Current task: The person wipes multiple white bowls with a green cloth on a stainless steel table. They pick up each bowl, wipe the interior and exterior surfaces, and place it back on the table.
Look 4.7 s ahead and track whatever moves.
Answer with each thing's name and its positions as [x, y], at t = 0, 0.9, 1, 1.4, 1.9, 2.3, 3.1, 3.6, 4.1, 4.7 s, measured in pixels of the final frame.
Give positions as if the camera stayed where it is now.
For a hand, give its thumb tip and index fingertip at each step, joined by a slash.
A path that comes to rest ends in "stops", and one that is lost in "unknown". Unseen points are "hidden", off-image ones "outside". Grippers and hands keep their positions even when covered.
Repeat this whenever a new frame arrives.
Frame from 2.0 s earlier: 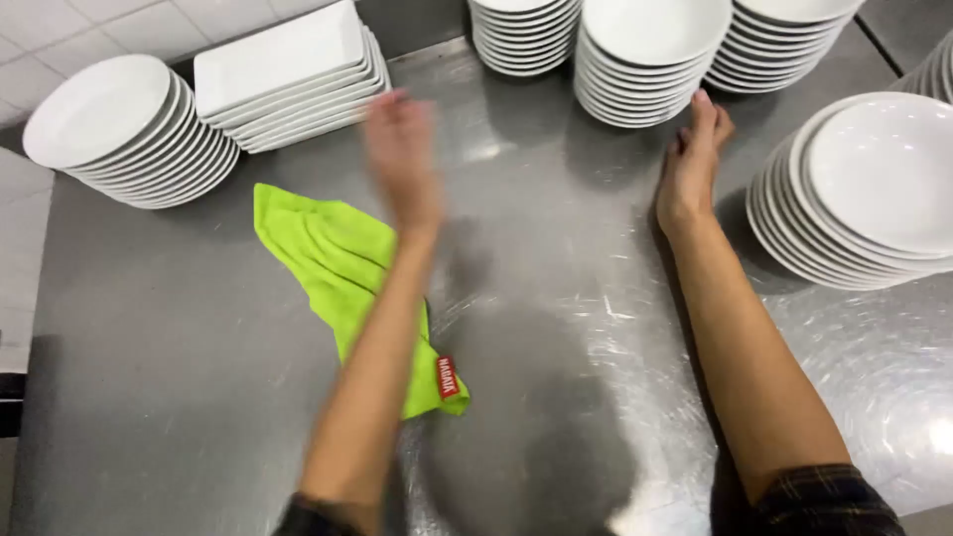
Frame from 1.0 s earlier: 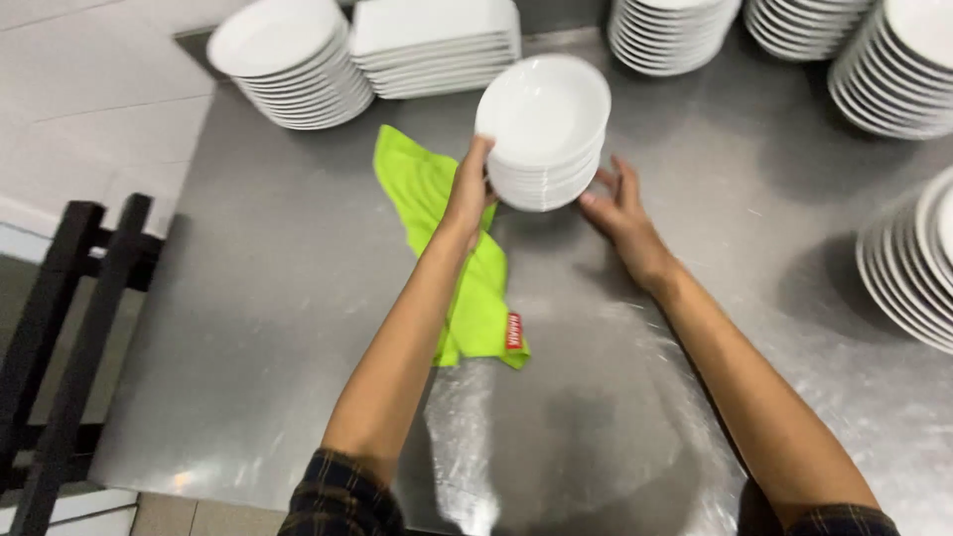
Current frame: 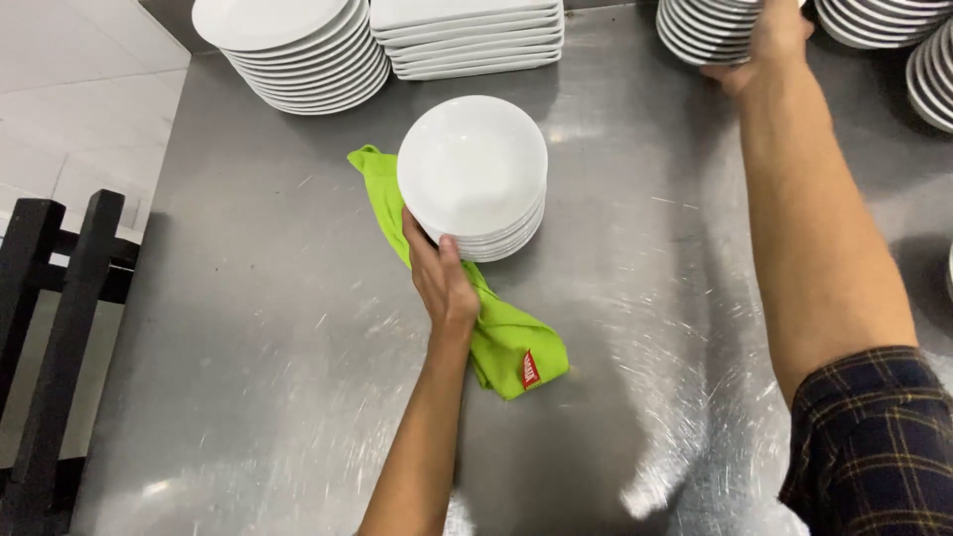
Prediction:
green cloth: [494, 320] [494, 320] [494, 320] [458, 373] [503, 385] [680, 388] outside outside [745, 517] outside
stack of white bowls: [712, 24] [655, 95] [645, 107] [644, 152] stops
small white bowl: [472, 164] [470, 162] [468, 163] [469, 158] [469, 158] [469, 158] [625, 272] [641, 365] [542, 323] [589, 424]
left hand: [442, 238]/[404, 203] [442, 233]/[405, 203] [440, 233]/[405, 202] [423, 232]/[396, 207] [529, 371]/[531, 353] [512, 252]/[501, 189] [628, 371]/[633, 368] [669, 528]/[554, 311] [557, 446]/[522, 311] [548, 409]/[595, 394]
right hand: [735, 0]/[753, 20] [647, 127]/[690, 147] [638, 134]/[683, 153] [632, 234]/[627, 230] [562, 297]/[557, 294] [707, 300]/[725, 271] [820, 288]/[689, 249] [683, 364]/[662, 343] [803, 410]/[788, 379] [614, 446]/[598, 400]

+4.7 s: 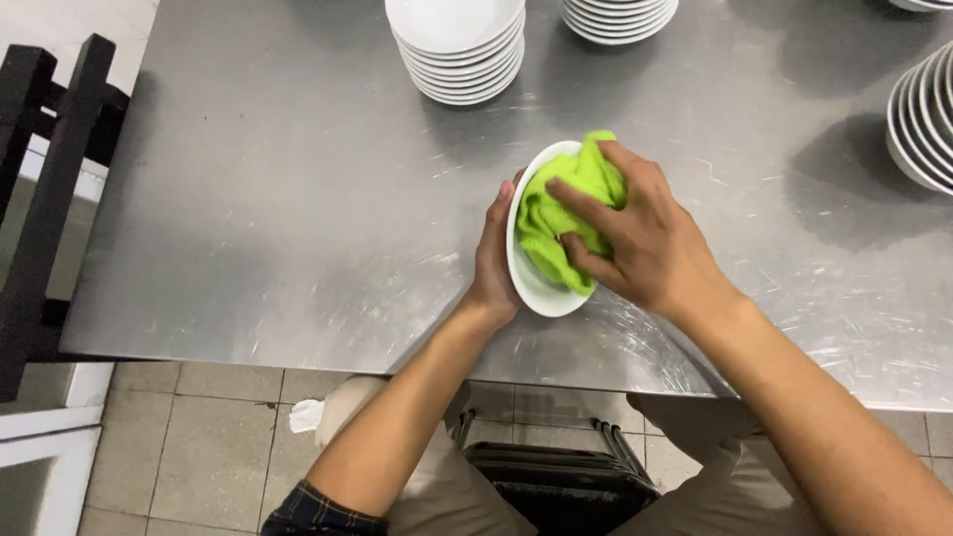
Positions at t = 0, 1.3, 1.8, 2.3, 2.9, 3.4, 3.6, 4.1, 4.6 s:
green cloth: [566, 208] [549, 245] [551, 222] [548, 316] [579, 294] [631, 241] [639, 157] [661, 136] [651, 217]
small white bowl: [548, 229] [524, 211] [530, 215] [571, 209] [572, 212] [569, 180] [531, 160] [604, 162] [619, 137]
left hand: [509, 183]/[552, 174] [482, 175]/[533, 156] [504, 192]/[522, 143] [606, 250]/[568, 157] [607, 241]/[581, 141] [514, 144]/[529, 132] [488, 135]/[504, 118] [612, 174]/[620, 158] [628, 205]/[655, 174]
right hand: [568, 238]/[555, 189] [572, 259]/[537, 237] [553, 256]/[535, 201] [617, 166]/[540, 181] [597, 178]/[563, 180] [694, 124]/[681, 140] [625, 199]/[688, 135] [673, 111]/[668, 98] [701, 83]/[637, 101]

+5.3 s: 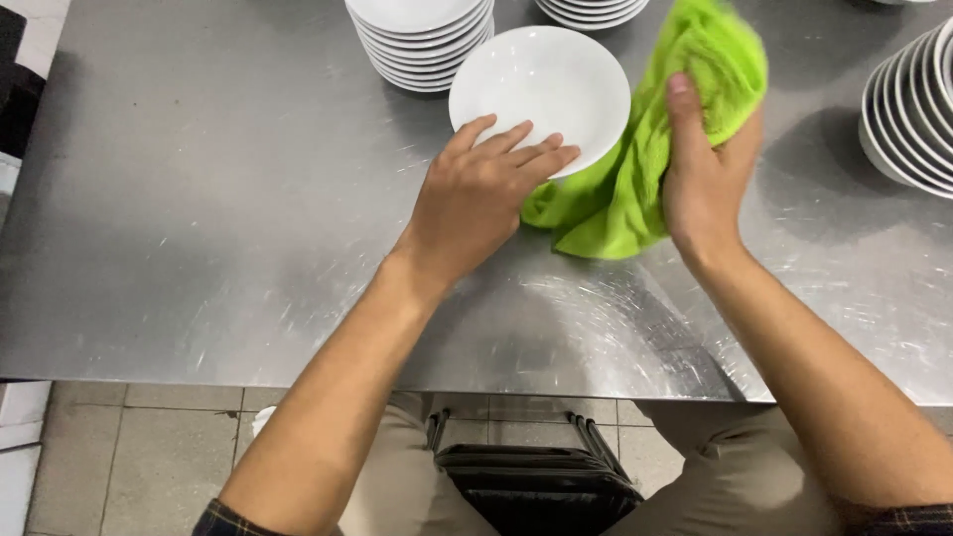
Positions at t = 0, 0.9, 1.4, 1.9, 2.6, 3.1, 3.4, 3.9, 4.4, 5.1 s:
green cloth: [663, 141] [601, 159] [642, 122] [594, 181] [626, 214] [628, 189] [603, 204] [607, 139] [629, 260] [538, 181]
small white bowl: [539, 101] [568, 97] [531, 163] [539, 158] [550, 156] [526, 177] stops
small white bowl: [417, 9] [417, 9] [417, 9] [417, 9] [417, 9] [417, 9] [406, 0] [503, 44] [620, 157] [544, 171]
left hand: [507, 166]/[568, 151] [518, 143]/[460, 67] [466, 99]/[533, 107] [478, 108]/[507, 84] [503, 172]/[502, 156] [451, 77]/outside [426, 48]/[432, 17] [477, 107]/[497, 87] [583, 245]/[558, 64] [451, 118]/[541, 110]
right hand: [679, 75]/[699, 48] [598, 184]/[622, 183] [588, 143]/[629, 104] [590, 235]/[578, 207] [606, 138]/[626, 145] [628, 114]/[631, 111] [585, 135]/[587, 134] [707, 56]/[631, 112] [650, 85]/[609, 119] [558, 209]/[518, 177]

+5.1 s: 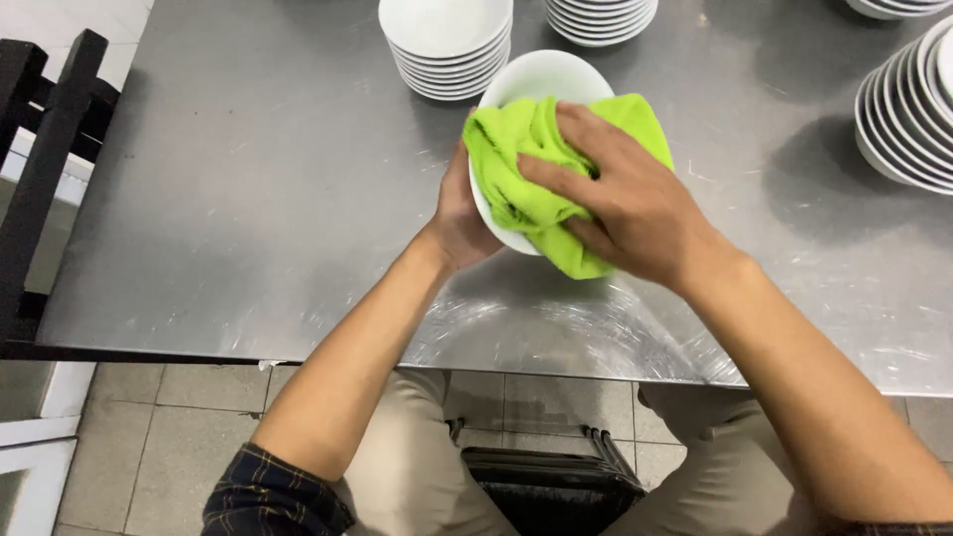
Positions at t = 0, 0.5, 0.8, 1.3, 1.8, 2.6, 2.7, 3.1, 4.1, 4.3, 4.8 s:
green cloth: [543, 171] [558, 214] [638, 222] [570, 168] [564, 129] [581, 207] [578, 196] [594, 204] [608, 187] [570, 178] [596, 173]
small white bowl: [539, 141] [535, 131] [542, 137] [519, 119] [531, 162] [555, 109] [555, 103] [549, 150] [561, 162] [506, 142] [542, 173]
left hand: [470, 119]/[549, 114] [489, 123]/[551, 124] [531, 169]/[523, 74] [526, 152]/[503, 67] [481, 107]/[558, 103] [546, 173]/[529, 67] [554, 172]/[509, 59] [476, 105]/[512, 94] [523, 178]/[536, 208] [447, 131]/[505, 125] [499, 151]/[514, 195]
right hand: [562, 197]/[525, 166] [549, 185]/[560, 131] [560, 185]/[553, 199] [565, 171]/[546, 146] [582, 176]/[556, 128] [549, 161]/[551, 114] [583, 133]/[580, 103] [645, 90]/[606, 120] [637, 108]/[584, 110] [537, 191]/[561, 158] [589, 145]/[600, 116]

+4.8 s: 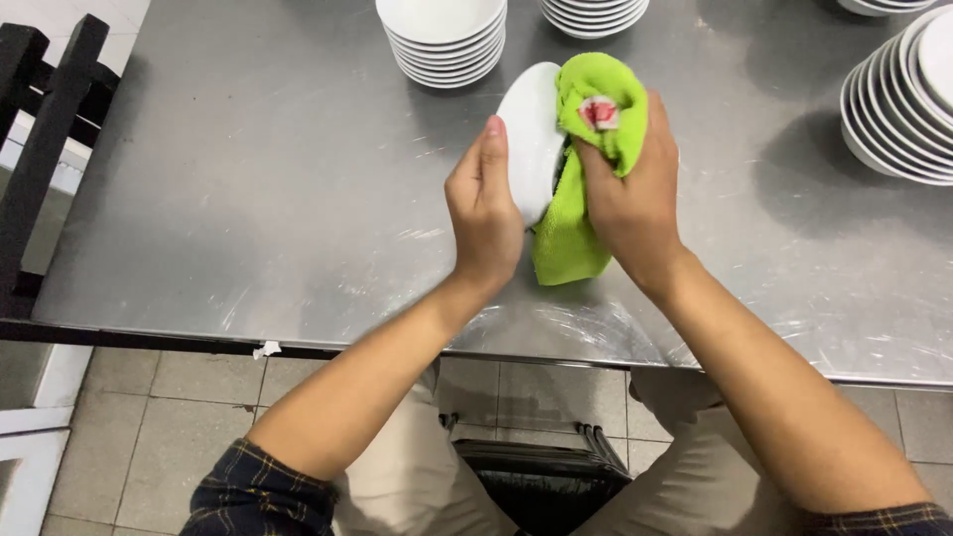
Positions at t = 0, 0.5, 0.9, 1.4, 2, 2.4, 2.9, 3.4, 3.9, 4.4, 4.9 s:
green cloth: [588, 156] [546, 190] [550, 203] [576, 180] [622, 145] [577, 188] [569, 164] [730, 125] [656, 147] [575, 191] [567, 183]
small white bowl: [532, 141] [502, 113] [488, 106] [494, 118] [548, 149] [497, 126] [551, 96] [548, 122] [552, 140] [521, 141] [521, 141]
left hand: [493, 131]/[507, 176] [441, 101]/[489, 98] [422, 95]/[471, 113] [426, 95]/[469, 74] [502, 113]/[537, 136] [417, 98]/[457, 90] [519, 121]/[551, 122] [567, 173]/[570, 151] [575, 194]/[565, 184] [465, 62]/outside [440, 33]/[445, 28]
right hand: [582, 128]/[593, 99] [519, 199]/[535, 128] [530, 206]/[552, 197] [559, 178]/[573, 134] [612, 112]/[617, 74] [559, 172]/[593, 138] [576, 107]/[599, 120] [769, 60]/[810, 49] [658, 98]/[654, 80] [550, 140]/[542, 127] [547, 130]/[540, 114]

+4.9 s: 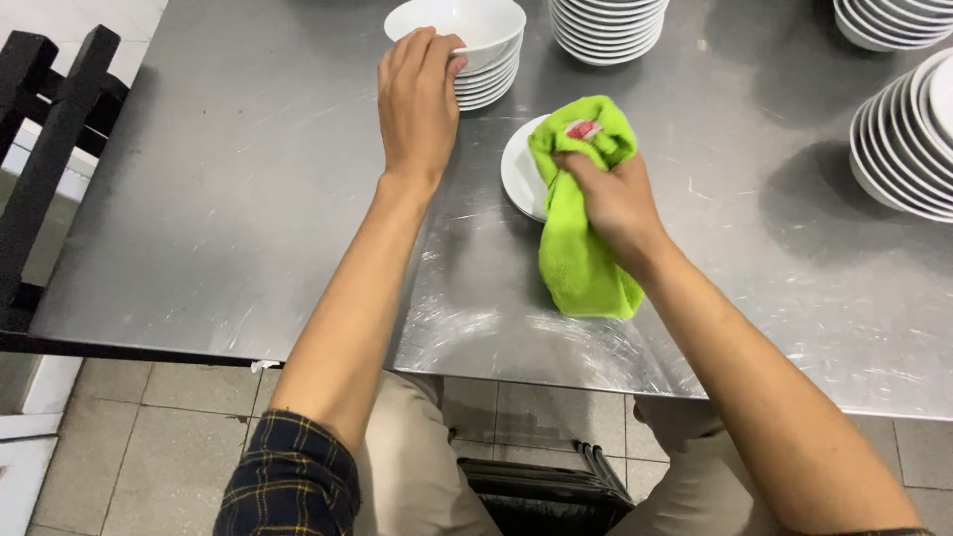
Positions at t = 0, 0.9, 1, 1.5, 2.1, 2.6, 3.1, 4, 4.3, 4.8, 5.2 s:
green cloth: [578, 208] [578, 250] [584, 252] [546, 208] [603, 306] [587, 217] [576, 193] [592, 239] [543, 237] [565, 164] [594, 261]
small white bowl: [456, 28] [552, 147] [532, 136] [559, 211] [597, 219] [569, 207] [534, 180] [557, 198] [524, 160] [555, 183] [567, 177]
left hand: [453, 57]/[458, 52] [529, 163]/[497, 72] [476, 130]/[489, 78] [468, 120]/[553, 116] [535, 214]/[560, 119] [534, 160]/[575, 114] [504, 139]/[555, 101] [536, 187]/[537, 105] [453, 133]/[500, 112] [473, 121]/[554, 95] [542, 152]/[524, 92]
right hand: [559, 156]/[552, 139] [566, 137]/[563, 143] [563, 147]/[557, 164] [561, 204]/[504, 186] [575, 230]/[560, 245] [588, 194]/[600, 112] [612, 224]/[564, 208] [551, 191]/[531, 171] [541, 249]/[514, 213] [591, 178]/[550, 105] [609, 157]/[584, 120]

